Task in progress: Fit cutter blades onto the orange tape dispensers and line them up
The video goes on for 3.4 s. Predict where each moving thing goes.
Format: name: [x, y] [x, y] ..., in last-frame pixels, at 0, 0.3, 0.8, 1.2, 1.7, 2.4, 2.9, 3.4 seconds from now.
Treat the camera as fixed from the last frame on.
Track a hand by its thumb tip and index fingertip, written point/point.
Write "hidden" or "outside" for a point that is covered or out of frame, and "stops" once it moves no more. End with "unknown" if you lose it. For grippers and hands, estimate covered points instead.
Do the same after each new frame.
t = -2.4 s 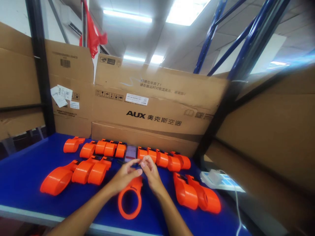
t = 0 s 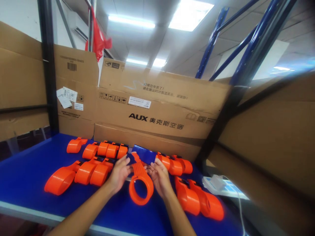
orange tape dispenser: [140, 182] [138, 185] [138, 194] [142, 175] [143, 175] [132, 163] [130, 164] [143, 180]
dark blue cutter blade plate: [145, 155] [144, 159] [146, 166] [141, 159] [141, 160] [144, 171] [142, 170] [141, 161]
left hand: [130, 158]/[134, 153] [132, 160]/[134, 155] [135, 166]/[139, 159] [134, 161]/[131, 152] [135, 163]/[132, 151] [137, 167]/[134, 154] [136, 165]/[131, 159] [138, 165]/[139, 155]
right hand: [151, 163]/[151, 158] [144, 167]/[146, 155] [145, 165]/[145, 160] [148, 165]/[147, 157] [145, 167]/[144, 158] [140, 176]/[143, 159] [140, 176]/[141, 159] [149, 166]/[141, 168]

